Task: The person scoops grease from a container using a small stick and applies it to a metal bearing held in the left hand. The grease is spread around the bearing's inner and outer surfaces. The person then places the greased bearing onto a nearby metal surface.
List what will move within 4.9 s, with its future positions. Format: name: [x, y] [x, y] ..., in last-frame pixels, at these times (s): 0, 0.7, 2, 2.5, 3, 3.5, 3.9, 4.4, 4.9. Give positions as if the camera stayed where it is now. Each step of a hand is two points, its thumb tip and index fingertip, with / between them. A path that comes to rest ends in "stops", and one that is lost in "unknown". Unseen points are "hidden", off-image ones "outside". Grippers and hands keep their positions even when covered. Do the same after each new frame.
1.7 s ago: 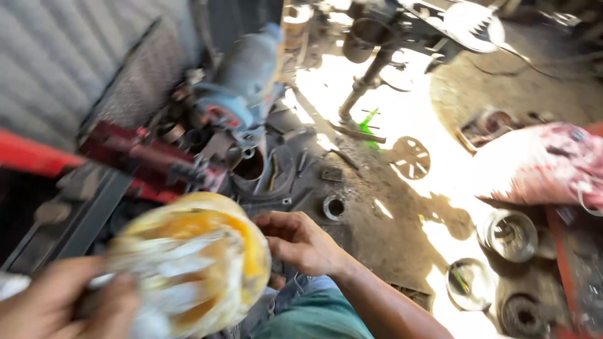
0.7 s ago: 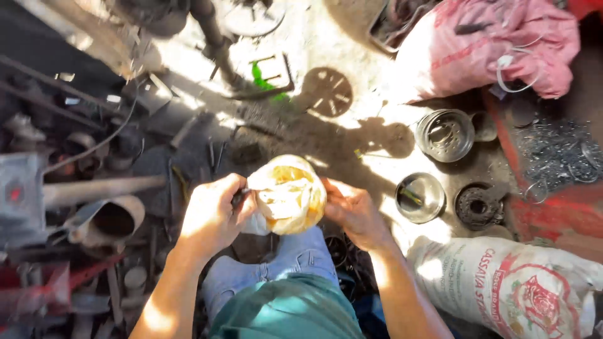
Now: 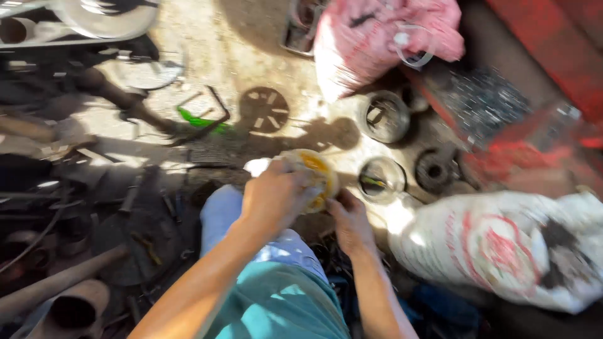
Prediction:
tub of yellow grease with white plastic liner: [309, 179] [149, 56] hidden hidden hidden [60, 4] stops
metal ball bearing: outside outside outside outside [288, 13] [102, 94] [106, 76] [112, 55] [74, 47]
left hand: [311, 188]/[306, 182] [98, 82]/[102, 80] unknown
right hand: [324, 200]/[324, 189] [161, 42]/[168, 49] outside outside outside outside [90, 9]/outside outside outside

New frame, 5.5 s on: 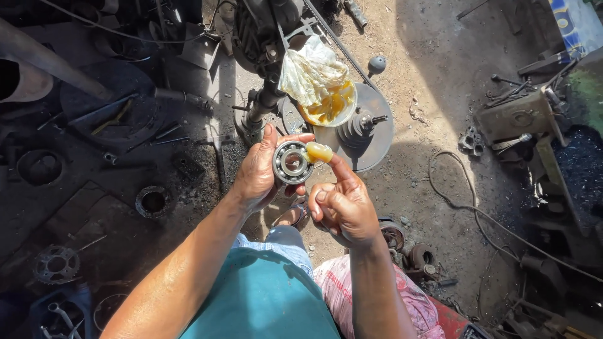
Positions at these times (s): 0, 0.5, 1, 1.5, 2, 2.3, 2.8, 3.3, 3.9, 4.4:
metal ball bearing: [293, 162] [305, 161] [307, 170] [311, 171] [317, 170] [321, 178] [322, 174] [319, 178] [309, 176] [301, 187]
left hand: [271, 125]/[311, 138] [279, 127]/[315, 137] [280, 130]/[326, 155] [288, 135]/[316, 154] [290, 133]/[320, 150] [280, 136]/[323, 155] [293, 150]/[321, 146] [312, 179]/[307, 145] [289, 169]/[301, 140] [270, 157]/[308, 155]
right hand: [317, 195]/[314, 149] [308, 212]/[314, 167] [332, 220]/[339, 171] [314, 212]/[335, 167] [316, 217]/[334, 184] [316, 222]/[332, 190] [322, 224]/[340, 192] [327, 221]/[336, 182] [316, 227]/[334, 188] [339, 215]/[336, 184]

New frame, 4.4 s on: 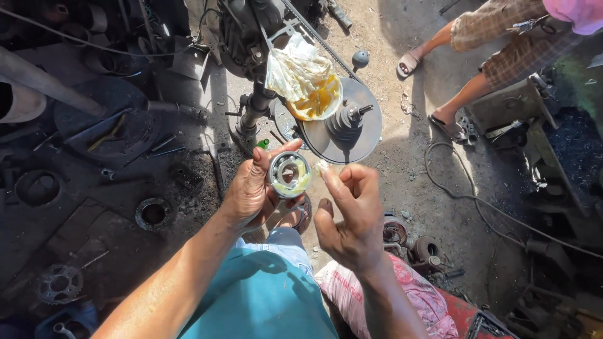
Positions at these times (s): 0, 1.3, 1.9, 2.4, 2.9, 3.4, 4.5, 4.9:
metal ball bearing: [289, 174] [285, 172] [282, 157] [282, 162] [258, 154] [237, 165] [278, 153] [282, 164]
left hand: [259, 149]/[297, 146] [277, 142]/[302, 165] [256, 147]/[279, 137] [273, 163]/[284, 135] [257, 160]/[255, 136] [217, 167]/[229, 160] [257, 148]/[279, 127] [282, 188]/[281, 135]
right hand: [329, 199]/[323, 167] [318, 196]/[310, 166] [318, 199]/[314, 164] [302, 210]/[284, 180] [306, 189]/[287, 160] [314, 132]/[306, 113] [324, 211]/[304, 166] [293, 219]/[295, 177]

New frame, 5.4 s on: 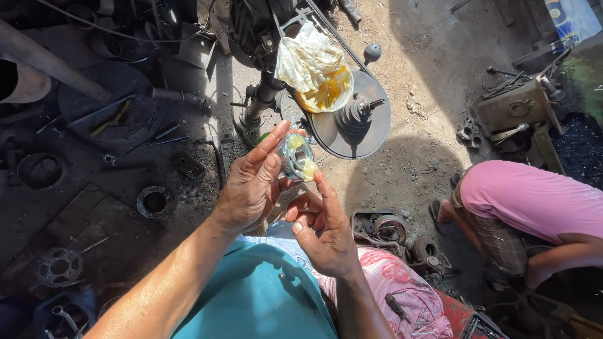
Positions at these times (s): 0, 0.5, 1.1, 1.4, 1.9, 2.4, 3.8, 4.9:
metal ball bearing: [298, 156] [297, 163] [291, 158] [296, 160] [299, 175] [294, 165] stops
left hand: [281, 158]/[285, 127] [282, 178]/[291, 137] [279, 172]/[288, 133] [292, 179]/[289, 137] [300, 201]/[295, 160] [285, 187]/[286, 141] [274, 170]/[293, 144] [279, 173]/[289, 143]
right hand: [296, 223]/[315, 170] [318, 248]/[322, 195] [304, 227]/[307, 190] [286, 232]/[313, 181] [306, 240]/[312, 194] [304, 225]/[319, 179] [299, 232]/[321, 168] [288, 226]/[298, 180]

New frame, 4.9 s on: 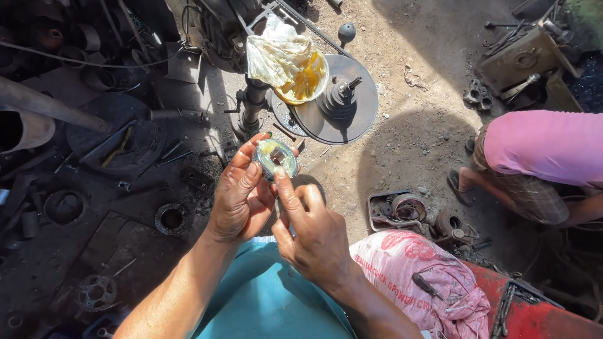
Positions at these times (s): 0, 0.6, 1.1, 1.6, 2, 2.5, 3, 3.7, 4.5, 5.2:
metal ball bearing: [275, 159] [276, 160] [265, 149] [264, 165] [263, 168] [277, 203] [277, 191] [268, 165] [266, 164] [272, 174]
left hand: [258, 168]/[266, 138] [249, 164]/[266, 134] [238, 149]/[249, 131] [236, 147]/[268, 139] [235, 141]/[270, 133] [283, 168]/[297, 188] [277, 156]/[288, 173] [246, 143]/[276, 139] [237, 152]/[262, 135] [261, 148]/[284, 165]
right hand: [279, 219]/[279, 172] [291, 216]/[303, 165] [281, 225]/[296, 156] [292, 213]/[292, 159] [287, 220]/[273, 175] [302, 205]/[284, 175] [298, 217]/[284, 194] [287, 209]/[277, 163] [275, 242]/[265, 198] [280, 234]/[283, 181]

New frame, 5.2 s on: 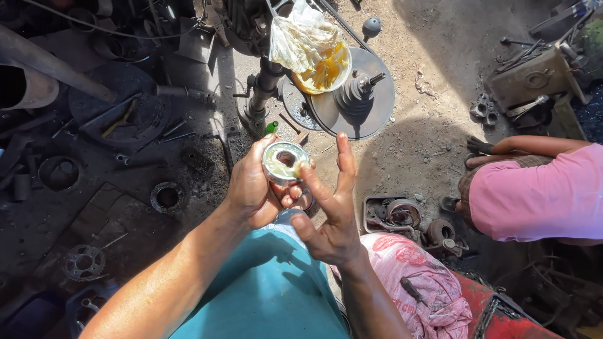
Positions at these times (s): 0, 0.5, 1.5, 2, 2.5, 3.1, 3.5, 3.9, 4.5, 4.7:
metal ball bearing: [285, 162] [287, 168] [294, 183] [297, 185] [296, 207] [295, 211] [294, 189] [291, 180] [294, 165] [293, 166]
left hand: [277, 134]/[298, 155] [285, 140]/[305, 161] [303, 150]/[315, 172] [309, 156]/[310, 175] [316, 174]/[318, 202] [316, 182]/[322, 210] [305, 158]/[313, 184] [301, 147]/[310, 169] [289, 132]/[305, 150] [280, 137]/[294, 147]
right hand: [292, 222]/[302, 169] [336, 238]/[333, 183] [361, 261]/[321, 180] [346, 289]/[319, 204] [353, 272]/[312, 197] [378, 258]/[327, 184] [339, 268]/[300, 190] [322, 266]/[306, 189] [293, 247]/[295, 165] [275, 245]/[277, 170]

